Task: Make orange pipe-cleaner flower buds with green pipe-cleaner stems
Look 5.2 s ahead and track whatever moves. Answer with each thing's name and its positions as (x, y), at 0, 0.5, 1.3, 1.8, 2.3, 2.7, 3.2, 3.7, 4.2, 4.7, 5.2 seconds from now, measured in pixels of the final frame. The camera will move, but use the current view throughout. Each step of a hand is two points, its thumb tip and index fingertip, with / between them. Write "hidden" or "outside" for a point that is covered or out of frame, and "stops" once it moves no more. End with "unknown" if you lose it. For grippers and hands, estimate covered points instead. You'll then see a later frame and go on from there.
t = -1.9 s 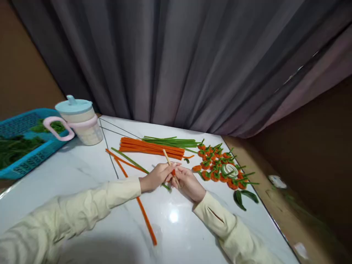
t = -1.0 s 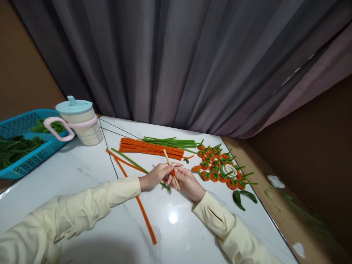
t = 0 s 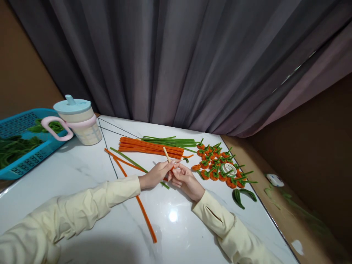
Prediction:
left hand: (176, 161)/(181, 161) (173, 159)/(179, 159) (176, 163)/(181, 162) (177, 163)/(182, 167) (177, 166)/(182, 173) (177, 165)/(182, 172) (175, 166)/(182, 167) (176, 167)/(181, 170) (177, 169)/(179, 183) (176, 169)/(180, 185) (176, 167)/(180, 180)
right hand: (173, 170)/(173, 170) (170, 172)/(168, 170) (171, 171)/(166, 177) (167, 176)/(166, 179) (169, 173)/(167, 179) (169, 172)/(167, 181) (168, 174)/(166, 179) (168, 175)/(168, 181) (168, 177)/(168, 180) (168, 178)/(166, 180) (168, 179)/(165, 175)

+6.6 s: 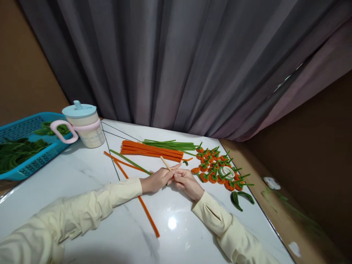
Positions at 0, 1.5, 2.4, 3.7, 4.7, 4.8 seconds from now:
coiled orange pipe cleaner: hidden hidden (144, 233) (135, 200) (175, 186) (175, 186)
wooden stick: (170, 169) (184, 242) (237, 228) (214, 199) stops
green pipe cleaner: (138, 166) (138, 166) (138, 166) (178, 118) (277, 177) (278, 177)
left hand: (176, 170)/(177, 184) (192, 252)/(166, 263) (161, 225)/(143, 229) (151, 190)/(147, 210) (188, 178)/(180, 198) (190, 179)/(179, 197)
right hand: (172, 173)/(169, 177) (193, 254)/(187, 258) (254, 244)/(254, 255) (179, 122)/(171, 118) (269, 180)/(253, 191) (271, 179)/(255, 190)

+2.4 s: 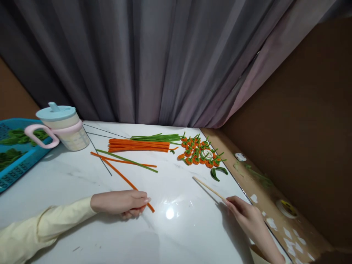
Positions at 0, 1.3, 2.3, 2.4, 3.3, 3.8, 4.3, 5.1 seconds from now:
coiled orange pipe cleaner: (141, 208) (130, 186) (160, 161) (160, 161) (159, 161) (154, 157) (158, 157) (157, 163)
wooden stick: (216, 194) (198, 177) stops
green pipe cleaner: (128, 160) (156, 110) (222, 139) (223, 139) (197, 138) (196, 143) (190, 143) (191, 141)
left hand: (154, 198)/(140, 206) (143, 175)/(142, 192) (169, 153)/(165, 169) (170, 154)/(164, 168) (172, 150)/(155, 165) (175, 145)/(163, 162) (176, 147)/(162, 162) (175, 146)/(168, 162)
right hand: (225, 199)/(226, 207) (160, 113)/(152, 111) (215, 141)/(207, 150) (217, 141)/(208, 149) (191, 138)/(187, 148) (187, 143)/(182, 149) (186, 142)/(177, 154) (189, 140)/(185, 148)

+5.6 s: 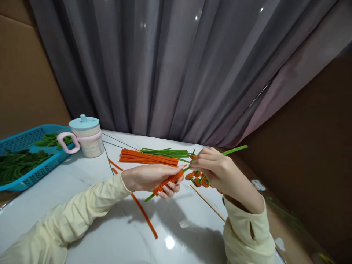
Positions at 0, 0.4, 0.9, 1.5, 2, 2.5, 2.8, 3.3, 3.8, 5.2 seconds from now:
coiled orange pipe cleaner: (168, 182) (173, 183) (176, 180) (174, 184) (173, 182) (174, 181) (173, 183) (172, 188) (172, 187) (169, 186)
green pipe cleaner: (195, 165) (199, 171) (201, 170) (198, 170) (197, 172) (197, 173) (197, 174) (196, 177) (197, 175) (199, 182)
left hand: (185, 165)/(177, 181) (185, 176)/(183, 193) (183, 168)/(183, 187) (188, 178)/(185, 189) (189, 174)/(176, 185) (185, 172)/(176, 194) (184, 177)/(174, 186) (189, 180)/(176, 191) (186, 181)/(179, 198) (188, 172)/(177, 191)
right hand: (201, 161)/(192, 173) (206, 164)/(198, 172) (208, 163)/(203, 174) (206, 164)/(198, 174) (205, 166)/(201, 179) (206, 168)/(201, 181) (203, 170)/(197, 178) (205, 169)/(198, 181) (206, 170)/(199, 181) (195, 183)/(189, 186)

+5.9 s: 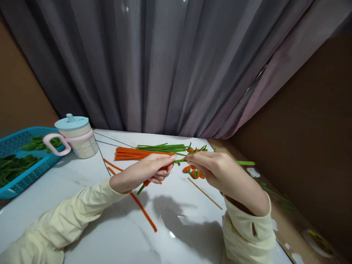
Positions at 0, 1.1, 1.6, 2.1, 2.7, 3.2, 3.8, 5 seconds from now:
coiled orange pipe cleaner: (159, 171) (164, 174) (165, 172) (165, 170) (164, 187) (158, 181) (158, 180) (176, 177)
green pipe cleaner: (184, 160) (183, 162) (183, 162) (178, 171) (175, 193) (170, 186) (168, 188) (187, 174)
left hand: (179, 155)/(166, 169) (179, 160)/(171, 177) (181, 159)/(169, 175) (183, 161)/(165, 171) (176, 184)/(162, 188) (166, 177)/(155, 184) (165, 175)/(156, 182) (177, 165)/(179, 176)

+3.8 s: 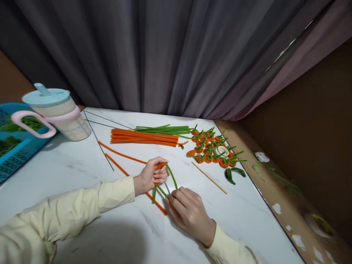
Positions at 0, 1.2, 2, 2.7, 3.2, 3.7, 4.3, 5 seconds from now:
coiled orange pipe cleaner: (160, 166) (181, 164) (179, 168) (179, 169) (177, 168) (177, 171) (178, 173) (184, 177)
green pipe cleaner: (172, 175) (194, 160) (188, 164) (189, 164) (188, 163) (188, 166) (189, 167) (179, 195)
left hand: (167, 161)/(157, 169) (182, 151)/(184, 163) (179, 163)/(181, 168) (182, 166)/(183, 170) (180, 161)/(179, 167) (181, 166)/(176, 171) (183, 169)/(177, 174) (185, 181)/(185, 182)
right hand: (168, 199)/(171, 208) (192, 181)/(190, 184) (186, 184)/(184, 190) (185, 183)/(184, 189) (196, 185)/(185, 180) (188, 186)/(181, 187) (194, 186)/(183, 186) (191, 179)/(186, 173)

